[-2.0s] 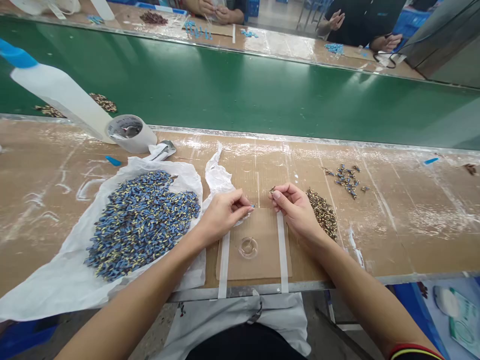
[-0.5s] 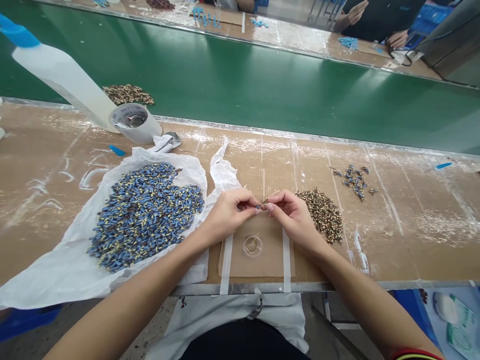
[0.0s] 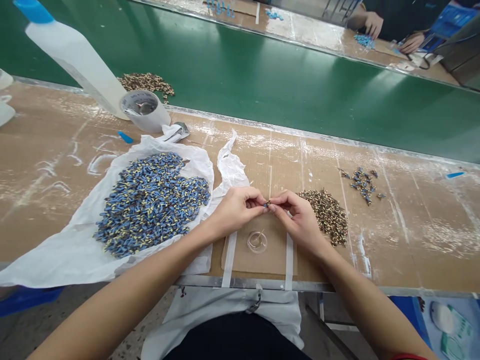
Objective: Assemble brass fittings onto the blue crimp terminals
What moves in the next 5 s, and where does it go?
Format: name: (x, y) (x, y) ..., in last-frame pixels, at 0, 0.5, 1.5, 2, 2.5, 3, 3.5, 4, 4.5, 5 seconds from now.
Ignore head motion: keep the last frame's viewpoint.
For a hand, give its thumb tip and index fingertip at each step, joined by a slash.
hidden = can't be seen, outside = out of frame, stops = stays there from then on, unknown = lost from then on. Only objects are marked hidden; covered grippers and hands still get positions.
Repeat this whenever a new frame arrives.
left hand: (270, 209)/(266, 211) (265, 206)/(267, 208) (261, 211)/(260, 217) (263, 210)/(262, 215) (267, 208)/(264, 214) (265, 207)/(258, 217) (266, 211)/(260, 219) (263, 215)/(259, 219) (265, 206)/(259, 215) (264, 208)/(262, 213)
right hand: (271, 207)/(272, 208) (272, 206)/(273, 207) (267, 210)/(275, 213) (268, 209)/(273, 212) (274, 204)/(277, 205) (274, 203)/(274, 202) (273, 205)/(278, 220) (267, 211)/(274, 221) (280, 200)/(272, 212) (269, 206)/(268, 208)

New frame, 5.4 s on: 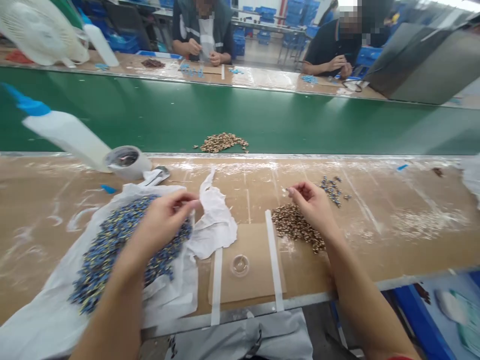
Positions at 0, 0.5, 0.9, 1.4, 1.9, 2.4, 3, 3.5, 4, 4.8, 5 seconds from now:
blue crimp terminal: (288, 190) (323, 182) hidden hidden hidden hidden hidden hidden hidden hidden hidden
small brass fitting: (287, 189) (323, 180) hidden hidden hidden hidden hidden hidden hidden hidden hidden
bunch of brass fittings: (222, 142) (222, 142) (222, 142) (242, 137) (251, 152) (263, 172) (278, 189) (296, 208) hidden hidden hidden
left hand: (197, 205)/(198, 206) (184, 213)/(179, 217) (179, 180)/(177, 184) (239, 138)/(233, 128) (260, 144)/(258, 139) (269, 166)/(267, 159) (277, 185)/(278, 173) (293, 197)/(299, 191) (301, 201)/(307, 199) (170, 255)/(173, 247) (175, 251)/(176, 247)
right hand: (290, 191)/(290, 194) (324, 182)/(324, 186) (299, 182)/(296, 184) (250, 140)/(250, 134) (252, 142)/(253, 140) (260, 163)/(260, 160) (283, 177)/(271, 176) (303, 197)/(287, 194) (336, 216)/(314, 209) (346, 242)/(326, 225) (346, 243)/(324, 227)

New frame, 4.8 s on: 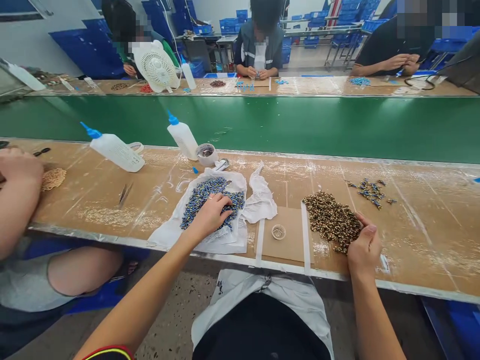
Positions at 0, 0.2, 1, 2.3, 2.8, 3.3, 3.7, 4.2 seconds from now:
blue crimp terminal: hidden hidden hidden (261, 223) (257, 230) (260, 232) (263, 230) (266, 237)
thin wooden glue pick: hidden hidden hidden hidden hidden hidden (304, 227) (280, 225)
left hand: (230, 212)/(231, 208) (232, 210)/(233, 208) (237, 209)/(240, 207) (259, 225)/(264, 227) (256, 229)/(258, 232) (258, 230)/(262, 234) (262, 232)/(267, 232) (266, 238)/(269, 238)

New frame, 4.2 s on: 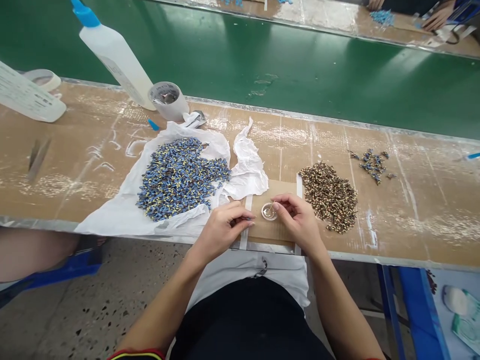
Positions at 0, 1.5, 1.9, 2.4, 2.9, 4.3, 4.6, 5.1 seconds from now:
blue crimp terminal: (252, 220) (239, 214) (243, 218) (241, 213) hidden (260, 223) stops
thin wooden glue pick: (271, 206) (273, 209) (274, 209) (274, 209) (274, 209) (277, 215) (269, 219) (264, 221)
left hand: (252, 221)/(255, 221) (238, 217)/(238, 219) (244, 219)/(244, 220) (241, 214)/(243, 215) (227, 219)/(235, 219) (258, 228)/(261, 227) stops
right hand: (274, 205)/(271, 204) (279, 212)/(277, 214) (279, 210)/(278, 214) (279, 210)/(277, 213) (279, 210)/(276, 213) (286, 214)/(283, 216) (279, 218)/(275, 220) (273, 220)/(270, 222)

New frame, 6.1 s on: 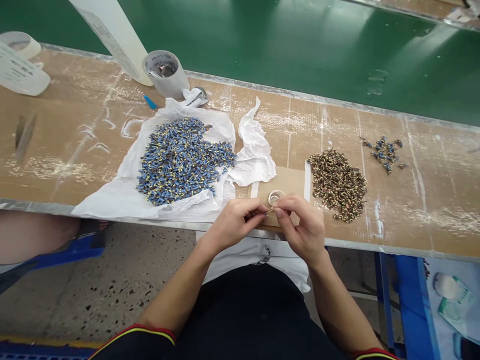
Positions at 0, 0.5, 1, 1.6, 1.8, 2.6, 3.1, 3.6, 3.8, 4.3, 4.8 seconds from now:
blue crimp terminal: (266, 211) (264, 212) (263, 212) (266, 237) (267, 235) (297, 231) (298, 228) (294, 232) (292, 232) (297, 222) (299, 228)
thin wooden glue pick: (271, 209) (284, 197) (345, 213) hidden hidden hidden hidden hidden hidden hidden hidden
small brass fitting: hidden hidden hidden hidden (330, 217) (303, 229) (304, 225) (298, 228) (295, 228) (304, 220) (305, 228)
left hand: (263, 216)/(266, 218) (263, 215)/(265, 216) (260, 214)/(261, 213) (263, 241)/(265, 237) (267, 243)/(270, 236) (294, 235)/(297, 237) (293, 228)/(291, 235) (288, 231)/(285, 241) (287, 230)/(285, 240) (296, 227)/(301, 225) (299, 232)/(290, 246)
right hand: (277, 212)/(272, 212) (291, 201)/(287, 199) (349, 221)/(345, 214) (333, 217)/(328, 216) (334, 221)/(330, 218) (306, 236)/(306, 232) (306, 231)/(308, 236) (300, 234)/(304, 240) (298, 233)/(301, 239) (307, 226)/(309, 228) (314, 223)/(302, 236)

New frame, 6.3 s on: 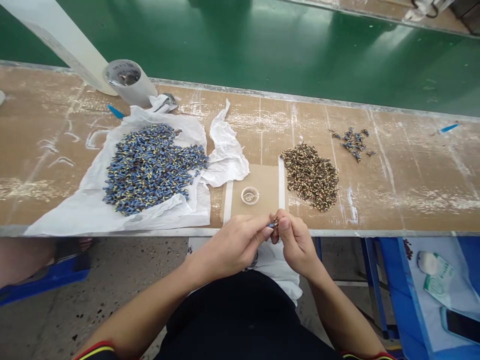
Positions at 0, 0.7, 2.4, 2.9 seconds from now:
blue crimp terminal: (271, 226) (271, 235) (284, 207) (352, 150)
small brass fitting: (275, 223) (273, 233) (289, 206) (354, 149)
left hand: (272, 231)/(271, 242) (269, 238)/(268, 254) (278, 219)/(280, 225) (170, 190)/(168, 186)
right hand: (282, 220)/(277, 241) (273, 232)/(272, 249) (286, 211)/(286, 213) (346, 149)/(348, 155)

